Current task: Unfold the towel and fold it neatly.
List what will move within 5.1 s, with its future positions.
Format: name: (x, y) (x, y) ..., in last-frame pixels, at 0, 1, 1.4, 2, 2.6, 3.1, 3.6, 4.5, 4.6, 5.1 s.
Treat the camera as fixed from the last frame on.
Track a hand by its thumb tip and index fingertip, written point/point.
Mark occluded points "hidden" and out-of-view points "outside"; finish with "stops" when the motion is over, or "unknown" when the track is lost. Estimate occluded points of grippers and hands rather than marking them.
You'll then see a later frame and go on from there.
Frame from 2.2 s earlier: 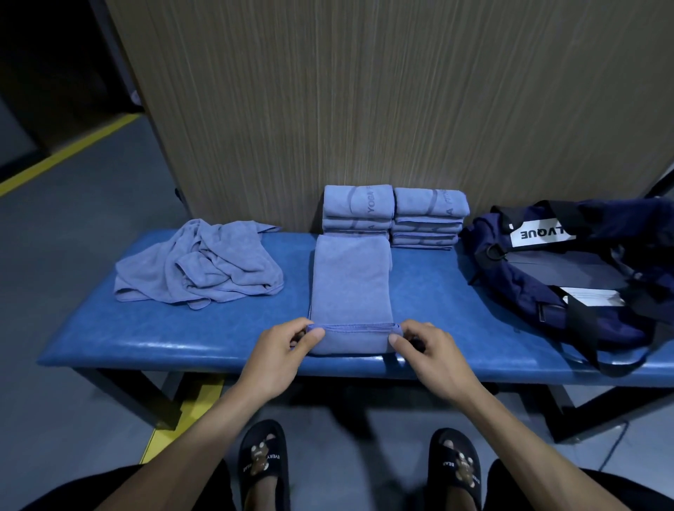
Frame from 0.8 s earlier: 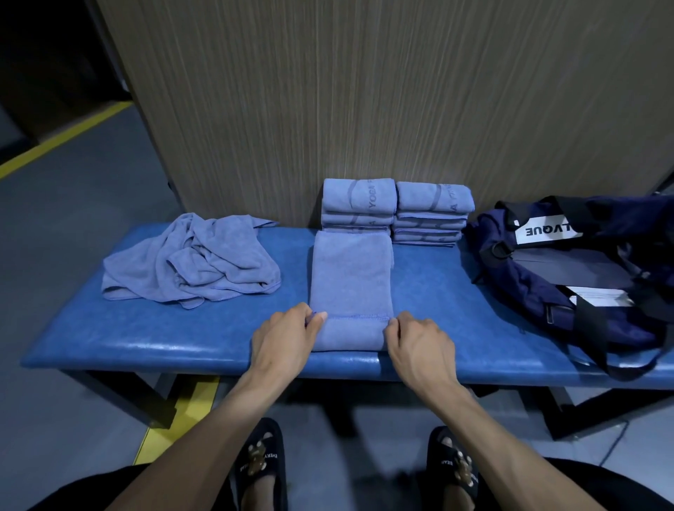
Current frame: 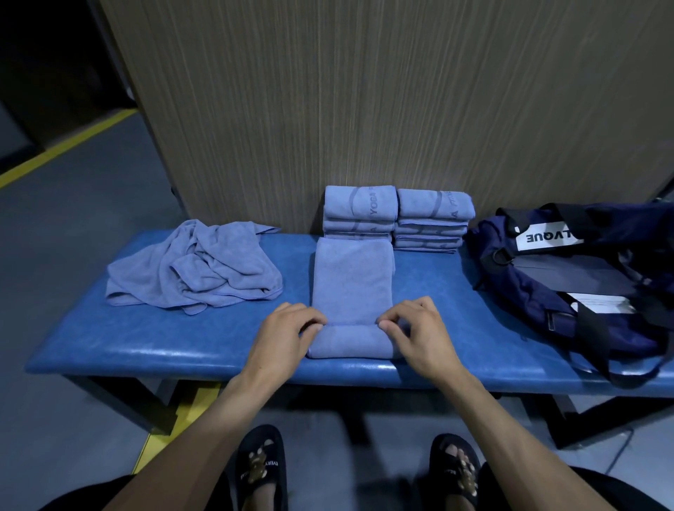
blue towel: (353, 302) (354, 302) (355, 319) (355, 325) (353, 318) (353, 318) (352, 319) (354, 316) (352, 320) (353, 332)
left hand: (316, 326)/(325, 326) (322, 341)/(323, 333) (323, 372)/(324, 353) (323, 343)/(312, 354) (319, 312)/(300, 338) (326, 331)/(306, 332) (314, 343)/(311, 348) (315, 345)/(342, 316) (323, 339)/(340, 317) (327, 338)/(321, 332)
right hand: (383, 324)/(382, 329) (390, 361)/(377, 334) (397, 371)/(377, 354) (392, 344)/(385, 327) (392, 311)/(399, 303) (395, 315)/(398, 315) (396, 317)/(397, 317) (382, 358)/(373, 323) (393, 356)/(374, 321) (388, 349)/(382, 337)

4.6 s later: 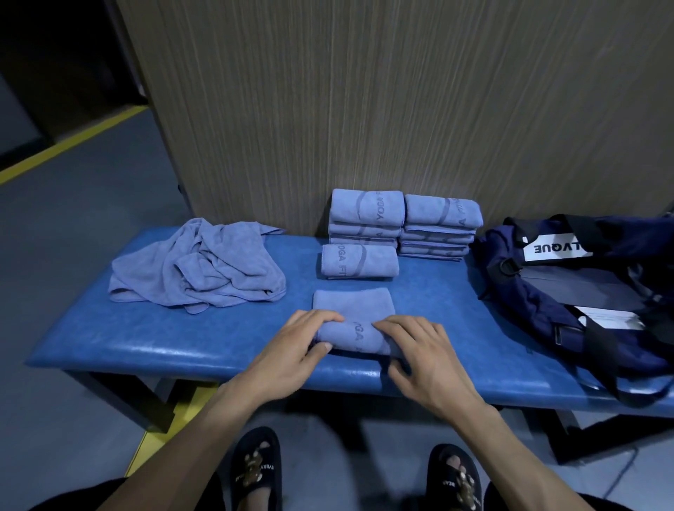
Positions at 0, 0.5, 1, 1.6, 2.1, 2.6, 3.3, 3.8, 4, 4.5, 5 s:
blue towel: (355, 326) (356, 338) (355, 341) (358, 339) (355, 321) (353, 326) (359, 335) (363, 336) (366, 354) (362, 314) (351, 267)
left hand: (325, 344)/(343, 323) (329, 343)/(324, 337) (333, 316)/(333, 307) (339, 344)/(335, 334) (325, 296)/(313, 321) (325, 294)/(310, 315) (336, 293)/(321, 314) (360, 287)/(347, 298) (384, 301)/(367, 303) (372, 257)/(357, 266) (330, 216)/(335, 241)
right hand: (395, 364)/(377, 327) (390, 357)/(385, 344) (394, 365)/(383, 348) (395, 352)/(386, 341) (390, 301)/(399, 331) (389, 305)/(400, 332) (394, 315)/(398, 333) (396, 328)/(397, 340) (371, 310)/(362, 296) (348, 288)/(352, 305) (368, 256)/(364, 272)

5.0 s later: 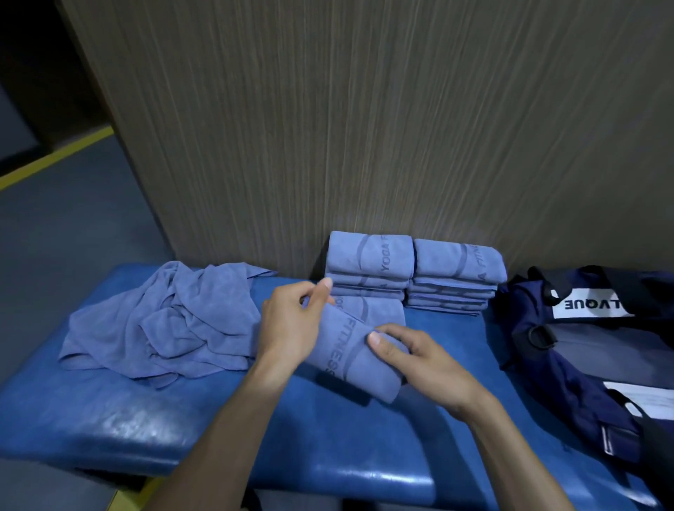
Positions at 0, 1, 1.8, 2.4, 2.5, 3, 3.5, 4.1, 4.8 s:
blue towel: (348, 350) (362, 301) (356, 306) (360, 306) (363, 306) stops
blue towel: (193, 320) (193, 320) (193, 320) (193, 320) (193, 320) (193, 320) (206, 322) (217, 337) (287, 416)
left hand: (324, 276)/(329, 305) (334, 271)/(326, 283) (349, 338)/(363, 300) (325, 333)/(352, 289) (321, 329)/(353, 290) (340, 330)/(349, 283) (222, 332)/(233, 302) (229, 291)/(234, 294) (247, 312)/(257, 309)
right hand: (369, 334)/(364, 349) (396, 283)/(407, 293) (367, 326)/(370, 292) (386, 330)/(382, 304) (392, 333)/(383, 305) (382, 319)/(383, 295) (330, 333)/(329, 307) (277, 382)/(291, 347) (366, 340)/(351, 339)

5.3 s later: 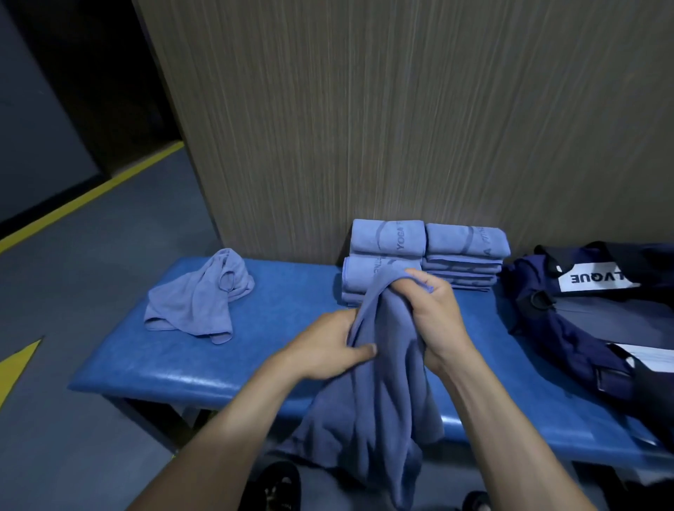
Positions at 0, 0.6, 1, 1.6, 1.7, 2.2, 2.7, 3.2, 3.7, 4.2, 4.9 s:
blue towel: (379, 390) (369, 371) (377, 373) (368, 371) (369, 364) (385, 392) (378, 407) (379, 402) (376, 402) (373, 397) (382, 412)
left hand: (376, 344)/(378, 333) (285, 330)/(282, 337) (265, 316)/(253, 332) (273, 251)/(287, 260) (298, 245)/(310, 260) (377, 316)/(375, 314) (394, 317)/(387, 315) (392, 307)/(391, 303) (393, 307)/(395, 296) (383, 298)/(383, 298) (402, 344)/(402, 345)
right hand: (385, 281)/(386, 297) (505, 258)/(487, 254) (523, 290)/(509, 291) (495, 283)/(481, 303) (471, 279)/(453, 296) (414, 281)/(407, 295) (401, 290)/(399, 298) (405, 296)/(401, 296) (396, 300)/(395, 289) (389, 297)/(401, 305) (428, 294)/(429, 292)

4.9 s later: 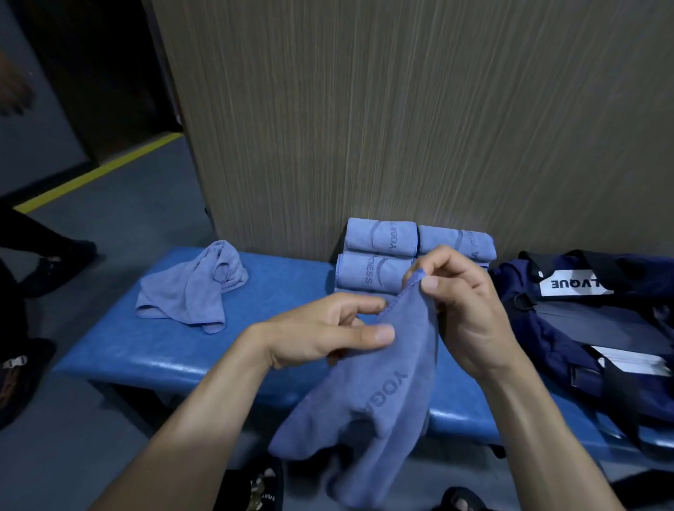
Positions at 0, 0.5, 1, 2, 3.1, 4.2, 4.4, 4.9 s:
blue towel: (374, 390) (414, 369) (409, 368) (374, 341) (344, 315) (282, 301) (257, 321) (254, 289)
left hand: (393, 331)/(393, 335) (385, 311)/(380, 305) (384, 334)/(381, 350) (305, 287)/(304, 288) (209, 216)/(202, 243) (158, 189)/(166, 207) (149, 186)/(156, 201) (137, 226)/(151, 230)
right hand: (420, 285)/(420, 284) (448, 250)/(459, 260) (447, 234)/(456, 248) (500, 256)/(494, 259) (552, 177)/(549, 196) (427, 179)/(421, 202) (401, 167)/(395, 191) (369, 188)/(367, 205)

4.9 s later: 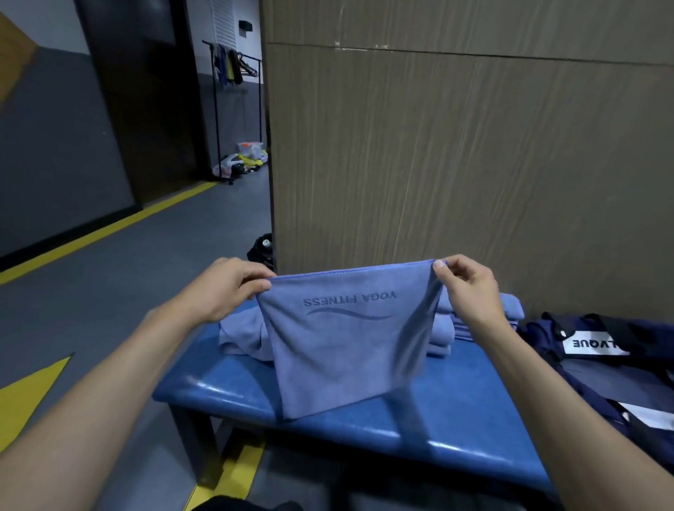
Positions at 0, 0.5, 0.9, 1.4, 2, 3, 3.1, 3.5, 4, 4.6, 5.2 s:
blue towel: (350, 335) (341, 325) (330, 411) (328, 399) (333, 402) (333, 400) (333, 400) (335, 395) (335, 394) (335, 391) (336, 380)
left hand: (267, 283)/(275, 286) (249, 317)/(257, 316) (251, 417)/(253, 426) (276, 361)/(279, 367) (282, 364)/(286, 369) (279, 363)/(283, 369) (279, 364)/(283, 370) (277, 363)/(281, 369) (282, 352)/(284, 355) (277, 351)/(273, 359) (282, 340)/(280, 346)
right hand: (437, 264)/(436, 276) (435, 319)/(431, 330) (411, 418)/(418, 433) (383, 375)/(384, 386) (382, 367)/(374, 363) (376, 397)/(384, 391) (375, 392)/(387, 390) (391, 366)/(396, 364) (390, 365)/(398, 370) (389, 365)/(399, 367) (399, 360)/(406, 364)

